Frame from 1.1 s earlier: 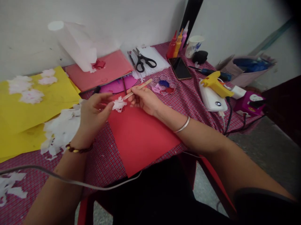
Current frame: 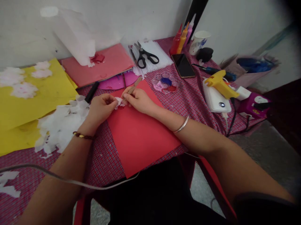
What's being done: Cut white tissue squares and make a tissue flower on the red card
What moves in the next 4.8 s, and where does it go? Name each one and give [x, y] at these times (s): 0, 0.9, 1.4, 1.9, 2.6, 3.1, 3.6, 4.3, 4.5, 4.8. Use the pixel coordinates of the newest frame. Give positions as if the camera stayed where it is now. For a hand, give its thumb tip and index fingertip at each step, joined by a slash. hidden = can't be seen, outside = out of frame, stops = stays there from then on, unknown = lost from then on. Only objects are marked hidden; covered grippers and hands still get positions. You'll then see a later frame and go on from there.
white tissue square: hidden hidden [97, 108] [112, 104] [111, 103] [121, 100] [122, 103] hidden hidden hidden
left hand: [117, 102]/[117, 105] [90, 108]/[90, 109] [99, 111]/[98, 114] [113, 105]/[110, 106] [114, 103]/[109, 104] [120, 104]/[123, 102] [113, 113]/[118, 111] [112, 107]/[113, 108] stops
right hand: [122, 94]/[123, 100] [129, 91]/[128, 96] [127, 92]/[128, 96] [123, 94]/[123, 97] [124, 90]/[123, 93] [126, 87]/[126, 93] [127, 92]/[128, 94] [121, 96]/[123, 99] stops

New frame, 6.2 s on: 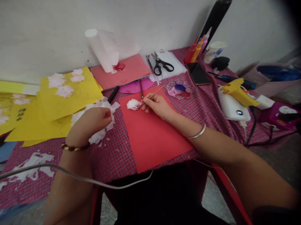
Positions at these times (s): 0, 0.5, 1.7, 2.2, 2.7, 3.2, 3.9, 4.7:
wooden craft stick: [150, 96] [158, 91] [152, 95] [156, 93] [154, 96] [154, 95] [155, 97] [156, 90]
white tissue square: [113, 109] [120, 112] hidden [133, 112] [135, 111] [135, 110] [138, 107] [142, 103]
left hand: [108, 118]/[106, 122] [122, 108]/[118, 110] unknown
right hand: [141, 99]/[143, 103] [146, 89]/[146, 96] [142, 94]/[145, 98] [148, 89]/[148, 96] [142, 98]/[144, 101] [142, 97]/[144, 101] [144, 94]/[143, 99] [149, 89]/[148, 95]

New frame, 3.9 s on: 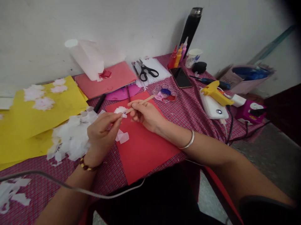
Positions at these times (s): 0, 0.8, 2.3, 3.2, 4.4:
wooden craft stick: [140, 104] [142, 97] [143, 97] [142, 99] [140, 103]
white tissue square: [124, 115] [129, 110] hidden hidden hidden
white tissue square: [119, 136] [119, 136] [119, 136] [121, 113] [122, 115]
left hand: [121, 119]/[123, 116] [119, 117]/[121, 117] [113, 111]/[114, 114] [124, 115]/[122, 115] [121, 115]/[119, 116]
right hand: [128, 102]/[128, 106] [135, 96]/[134, 101] [134, 99]/[132, 103] [131, 99]/[131, 105] [126, 102]/[127, 108]

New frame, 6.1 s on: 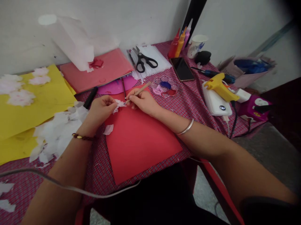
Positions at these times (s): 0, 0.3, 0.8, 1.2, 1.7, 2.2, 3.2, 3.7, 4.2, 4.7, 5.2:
wooden craft stick: [138, 92] [134, 95] [143, 88] [141, 92] [140, 95] [140, 96] [137, 97] [137, 100] [131, 88] [129, 91] [131, 92]
white tissue flower: [119, 104] [119, 105] [116, 106] [116, 106] [116, 106] [116, 106] [116, 106] [116, 106] [116, 106] [114, 105] [113, 105]
white tissue square: [109, 129] [109, 129] [109, 129] [107, 122] [106, 113] [99, 109] [109, 110] [122, 115] [116, 97] hidden hidden
left hand: [119, 104]/[116, 106] [120, 103]/[116, 107] [100, 109]/[101, 109] [106, 119]/[106, 124] [93, 107]/[94, 109] [101, 111]/[103, 114] [107, 111]/[110, 110] [122, 117]/[124, 116] [113, 99]/[114, 100] [108, 109]/[112, 109] [103, 107]/[106, 106]
right hand: [128, 97]/[127, 99] [127, 100]/[124, 103] [133, 93]/[132, 94] [132, 96]/[131, 97] [127, 98]/[126, 101] [126, 99]/[126, 101] [122, 96]/[122, 102] [125, 96]/[122, 103] [118, 84]/[121, 95] [118, 98]/[121, 103] [120, 97]/[122, 102]

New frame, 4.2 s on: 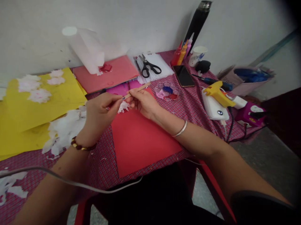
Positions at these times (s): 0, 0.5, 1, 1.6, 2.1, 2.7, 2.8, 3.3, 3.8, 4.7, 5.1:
white tissue square: hidden hidden hidden [100, 110] [107, 104] [118, 112] [116, 109] [117, 111] [119, 111] [125, 114] [123, 111]
white tissue square: hidden hidden hidden hidden hidden hidden hidden hidden [124, 119] [126, 130] [123, 131]
left hand: [121, 99]/[122, 100] [115, 108]/[118, 109] [110, 107]/[113, 106] [101, 117]/[99, 115] [106, 105]/[106, 110] [118, 110]/[117, 111] [117, 109]/[116, 111] [115, 106]/[115, 110] [124, 111]/[121, 118] [129, 116]/[125, 124] [127, 111]/[125, 122]
right hand: [126, 87]/[128, 97] [125, 99]/[127, 104] [126, 98]/[128, 102] [128, 95]/[130, 100] [128, 93]/[127, 99] [128, 96]/[127, 101] [129, 95]/[128, 101] [128, 94]/[127, 100] [129, 93]/[128, 100] [128, 100]/[127, 103] [124, 100]/[126, 105]

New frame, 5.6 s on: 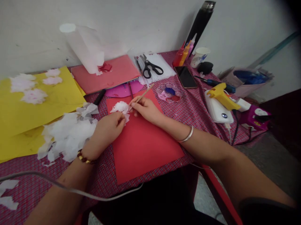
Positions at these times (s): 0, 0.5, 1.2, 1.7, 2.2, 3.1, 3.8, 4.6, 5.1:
wooden craft stick: [141, 97] [141, 98] [140, 98] [136, 102] [145, 95] [144, 98] [142, 101] [140, 100] [143, 98]
white tissue square: [127, 114] [130, 109] hidden hidden hidden hidden hidden hidden hidden
white tissue square: [125, 120] [125, 120] [125, 120] [125, 120] [124, 123] [120, 113] [121, 113] [119, 111] [127, 113]
left hand: [124, 120]/[124, 124] [128, 126]/[122, 123] [118, 121]/[116, 121] [124, 118]/[119, 124] [124, 121]/[124, 118] [121, 113]/[117, 113] [122, 117]/[119, 111] [121, 111]/[117, 114] [126, 117]/[125, 119]
right hand: [130, 103]/[131, 105] [132, 105]/[130, 107] [131, 107]/[128, 109] [130, 108]/[127, 110] [134, 101]/[131, 103] [130, 102]/[129, 105] [127, 108]/[125, 111] [127, 103]/[126, 105] [127, 102]/[126, 107]

